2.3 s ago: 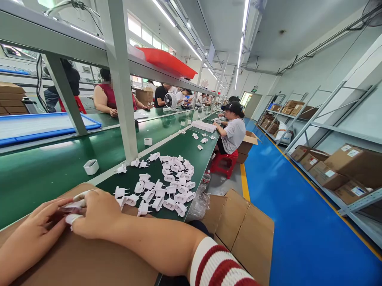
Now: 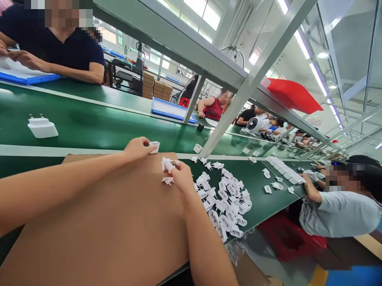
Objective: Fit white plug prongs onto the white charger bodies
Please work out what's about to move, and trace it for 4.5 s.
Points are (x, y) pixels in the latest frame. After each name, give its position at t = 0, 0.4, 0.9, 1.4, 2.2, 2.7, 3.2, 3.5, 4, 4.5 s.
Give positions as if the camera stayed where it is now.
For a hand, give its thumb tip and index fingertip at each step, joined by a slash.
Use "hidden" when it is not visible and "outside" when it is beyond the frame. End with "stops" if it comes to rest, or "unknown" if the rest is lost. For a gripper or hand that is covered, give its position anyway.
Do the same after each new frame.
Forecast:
white charger body: (153, 147) (146, 173) (135, 173) (134, 178) (132, 178) (128, 156) (125, 135) (104, 136) stops
white plug prong cap: (168, 165) (152, 172) (138, 169) (136, 176) (134, 176) (139, 174) (124, 131) (102, 130) stops
white charger body: (198, 149) (198, 149) (198, 149) (198, 149) (198, 149) (198, 149) (198, 149) (153, 144) (155, 175) (159, 179)
white plug prong cap: (168, 181) hidden hidden hidden hidden hidden (171, 170) (172, 168) (169, 167) (157, 176)
left hand: (157, 149)/(151, 148) (152, 184)/(152, 162) (151, 182)/(157, 171) (152, 184)/(151, 183) (152, 185)/(149, 184) unknown
right hand: (164, 164)/(164, 165) (158, 171)/(160, 163) (155, 174)/(159, 166) (158, 181)/(150, 175) (159, 180)/(151, 175) (153, 178)/(156, 163) (170, 177)/(168, 168) (169, 170)/(171, 159) (167, 167)/(168, 159) (162, 178)/(155, 172)

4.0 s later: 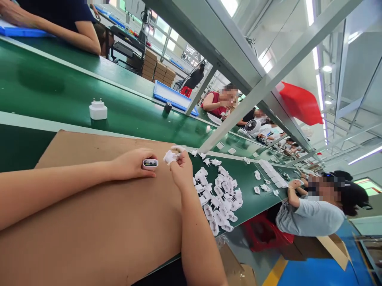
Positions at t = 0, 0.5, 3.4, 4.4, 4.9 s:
white plug prong cap: (170, 157) (155, 165) hidden hidden hidden
left hand: (157, 176)/(155, 163) (154, 174)/(150, 173) unknown
right hand: (168, 158)/(170, 149) (161, 168)/(154, 161) (168, 155)/(177, 152) (145, 165)/(150, 156) (161, 161)/(162, 153)

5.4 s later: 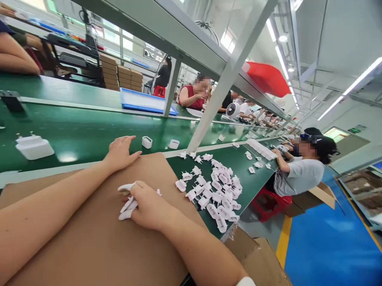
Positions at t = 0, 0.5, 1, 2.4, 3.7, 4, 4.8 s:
white charger body: (147, 142) (140, 145) (131, 186) (116, 197) (134, 150) (65, 168) (65, 168)
white plug prong cap: (128, 205) (141, 196) (145, 187) (106, 202) (134, 146) (61, 161) (61, 161)
white charger body: (174, 144) (174, 144) (174, 144) (174, 144) (174, 144) (165, 153) (132, 192)
white plug prong cap: hidden hidden (157, 202) hidden (157, 187) (154, 186) (145, 187)
left hand: (140, 150)/(135, 137) (139, 148)/(143, 141) (138, 189)/(142, 178) (138, 198)/(133, 197) (136, 147)/(129, 146) (107, 154)/(94, 132) (144, 207)/(143, 182)
right hand: (128, 213)/(118, 193) (129, 209)/(140, 184) (146, 188)/(148, 169) (142, 190)/(130, 180) (159, 193)/(159, 188) (157, 190)/(148, 183) (143, 184)/(145, 179)

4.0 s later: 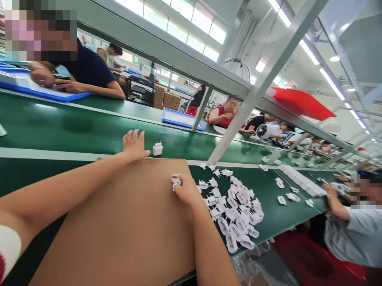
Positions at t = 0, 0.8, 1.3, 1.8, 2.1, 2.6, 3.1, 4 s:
white charger body: (187, 159) (158, 183) (160, 183) (160, 184) (161, 184) (158, 182) (157, 182) (154, 183)
white plug prong cap: (176, 181) (169, 176) (163, 176) (163, 180) (165, 177) (160, 180) stops
left hand: (149, 151)/(145, 135) (166, 195)/(168, 176) (165, 189)/(163, 187) (160, 194)/(169, 181) (164, 193)/(169, 182) (165, 190)/(162, 188) stops
right hand: (177, 186)/(172, 178) (169, 174)/(171, 173) (165, 178)/(165, 174) (164, 180)/(166, 178) (166, 178)/(169, 175) (167, 184)/(162, 179) (170, 183)/(164, 177) (165, 187)/(167, 175)

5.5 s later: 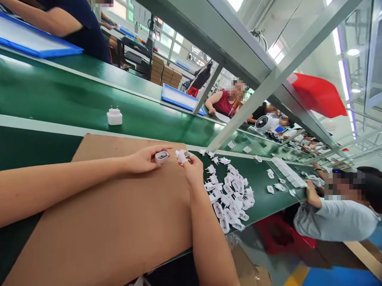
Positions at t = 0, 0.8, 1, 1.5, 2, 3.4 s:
white charger body: (162, 156) (158, 163) (157, 165) (159, 165) (157, 165) (124, 126)
white plug prong cap: (181, 156) (176, 160) (173, 162) (167, 165) (165, 164) (125, 119)
right hand: (177, 153)/(178, 151) (171, 156)/(174, 155) (170, 158)/(172, 155) (171, 171)/(164, 167) (170, 171)/(163, 168) (172, 166)/(176, 158)

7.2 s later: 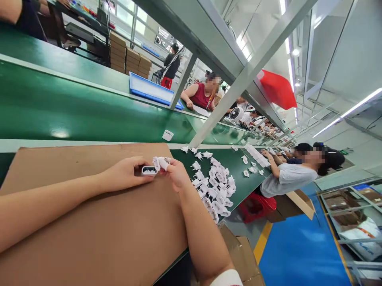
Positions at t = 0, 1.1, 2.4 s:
white plug prong cap: hidden (163, 166) (154, 168)

